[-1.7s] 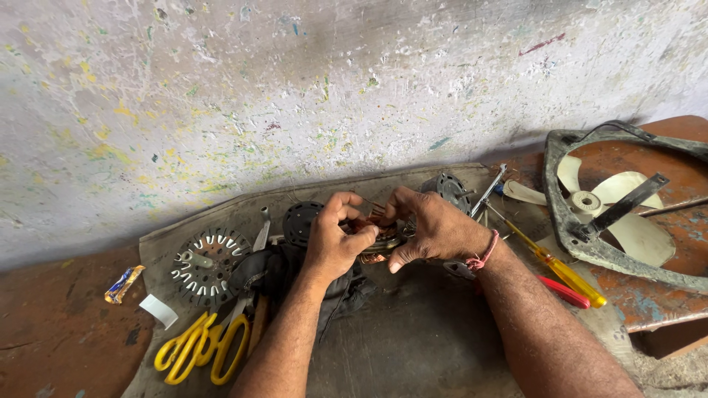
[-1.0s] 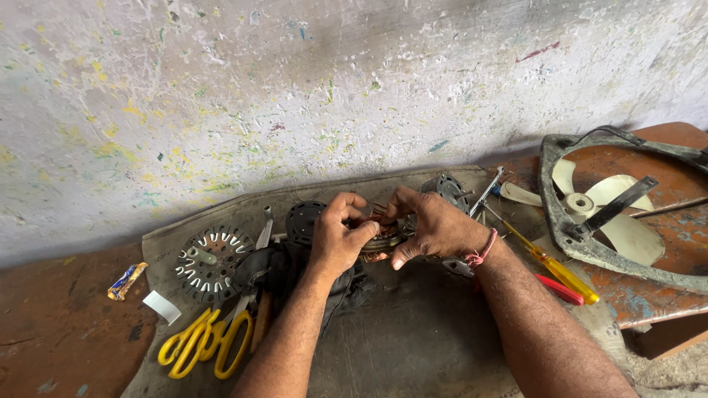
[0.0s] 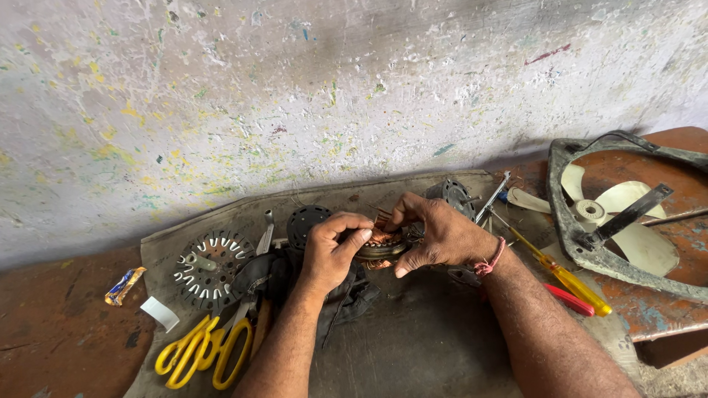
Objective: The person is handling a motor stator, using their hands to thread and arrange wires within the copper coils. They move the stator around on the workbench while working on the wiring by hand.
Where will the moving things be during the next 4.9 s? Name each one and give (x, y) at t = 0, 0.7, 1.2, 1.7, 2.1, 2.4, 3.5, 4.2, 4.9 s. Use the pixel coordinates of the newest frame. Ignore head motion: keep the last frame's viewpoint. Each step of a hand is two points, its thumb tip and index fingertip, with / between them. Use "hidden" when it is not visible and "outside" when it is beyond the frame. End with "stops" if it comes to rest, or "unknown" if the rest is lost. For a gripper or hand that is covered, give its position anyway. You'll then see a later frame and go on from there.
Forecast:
left hand: (369, 231)/(371, 227) (380, 240)/(378, 234) (357, 231)/(358, 224) (367, 235)/(368, 232) (362, 239)/(374, 231) (368, 237)/(375, 231) (371, 242)/(363, 207) (371, 235)/(358, 209) (362, 229)/(368, 224)

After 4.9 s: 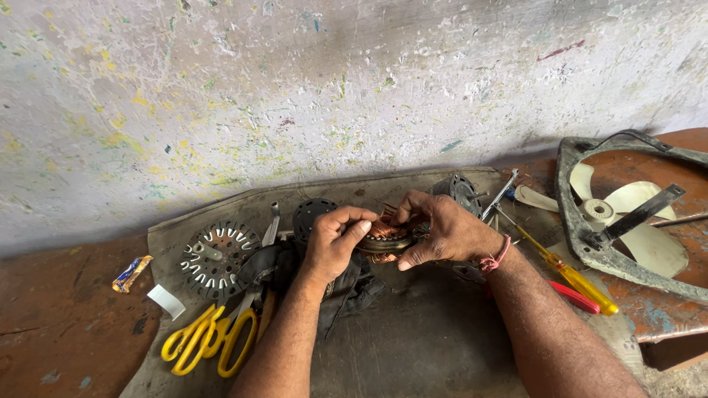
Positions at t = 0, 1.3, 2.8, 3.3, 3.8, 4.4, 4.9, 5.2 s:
left hand: (368, 223)/(374, 218) (370, 222)/(378, 217) (379, 249)/(358, 187) (380, 256)/(361, 189) (380, 256)/(363, 191) (380, 254)/(365, 190) (377, 249)/(360, 189) (375, 245)/(359, 187)
right hand: (400, 271)/(402, 224) (400, 272)/(400, 231) (406, 272)/(395, 241) (404, 275)/(391, 237) (401, 274)/(389, 238) (400, 272)/(387, 234) (409, 243)/(410, 213) (414, 237)/(417, 208)

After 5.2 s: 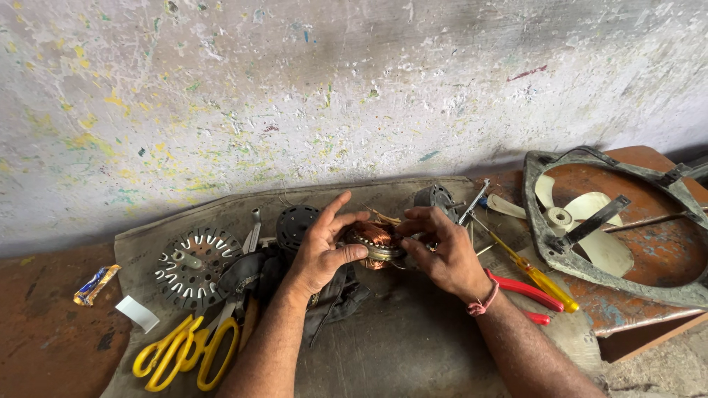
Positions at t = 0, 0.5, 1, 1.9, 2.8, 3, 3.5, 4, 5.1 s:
right hand: (406, 243)/(409, 215) (395, 242)/(397, 220) (391, 241)/(397, 223) (399, 244)/(403, 218) (392, 237)/(402, 220) (397, 237)/(404, 221) (395, 243)/(393, 227) (391, 243)/(392, 233) (390, 239)/(400, 235)

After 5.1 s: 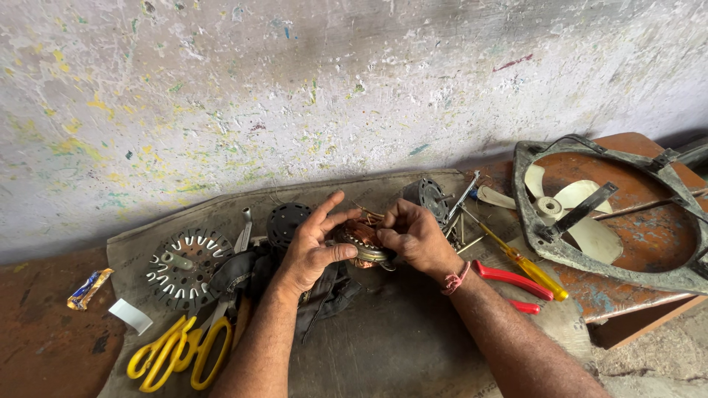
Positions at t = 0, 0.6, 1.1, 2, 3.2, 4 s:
left hand: (357, 253)/(343, 194) (356, 251)/(344, 195) (357, 252)/(343, 197) (348, 231)/(323, 196) (366, 252)/(323, 219) (372, 252)/(322, 214)
right hand: (380, 234)/(390, 230) (371, 232)/(379, 232) (371, 228)/(386, 237) (377, 258)/(386, 250) (380, 262)/(388, 249) (385, 229)/(390, 218)

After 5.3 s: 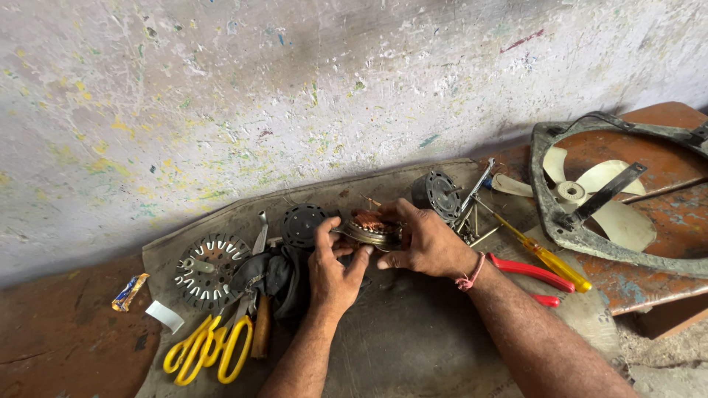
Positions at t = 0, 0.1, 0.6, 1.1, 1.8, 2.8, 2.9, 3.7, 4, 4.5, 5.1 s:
left hand: (368, 249)/(338, 219) (368, 248)/(340, 227) (364, 253)/(338, 235) (367, 237)/(348, 193) (367, 233)/(346, 199) (361, 242)/(371, 183) (364, 241)/(378, 181) (364, 243)/(377, 179) (364, 238)/(378, 181) (361, 239)/(373, 180) (357, 230)/(358, 187)
right hand: (377, 267)/(379, 209) (381, 265)/(381, 207) (390, 265)/(379, 206) (391, 269)/(375, 206) (390, 266)/(377, 213) (392, 264)/(378, 214) (392, 266)/(379, 214) (393, 266)/(378, 215) (389, 265)/(378, 212) (394, 263)/(380, 214) (392, 259)/(375, 208)

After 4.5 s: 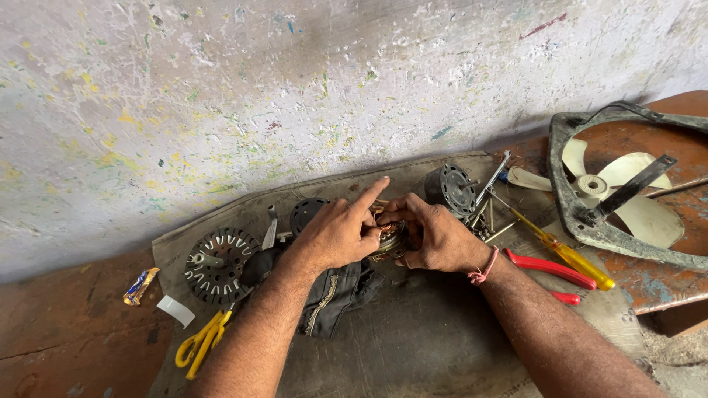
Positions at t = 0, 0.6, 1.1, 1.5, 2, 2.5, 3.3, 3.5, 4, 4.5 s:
left hand: (370, 236)/(383, 175) (366, 226)/(368, 181) (368, 227)/(365, 178) (368, 228)/(367, 180) (370, 233)/(362, 184) (379, 237)/(364, 184) (379, 238)/(371, 194) (377, 243)/(371, 195) (381, 237)/(375, 191) (369, 235)/(365, 228)
right hand: (404, 260)/(390, 210) (403, 256)/(385, 203) (386, 232)/(381, 211) (386, 235)/(384, 213) (389, 231)/(388, 216) (396, 229)/(394, 207) (394, 230)/(392, 214) (394, 230)/(390, 212) (394, 232)/(388, 219) (398, 239)/(391, 227)

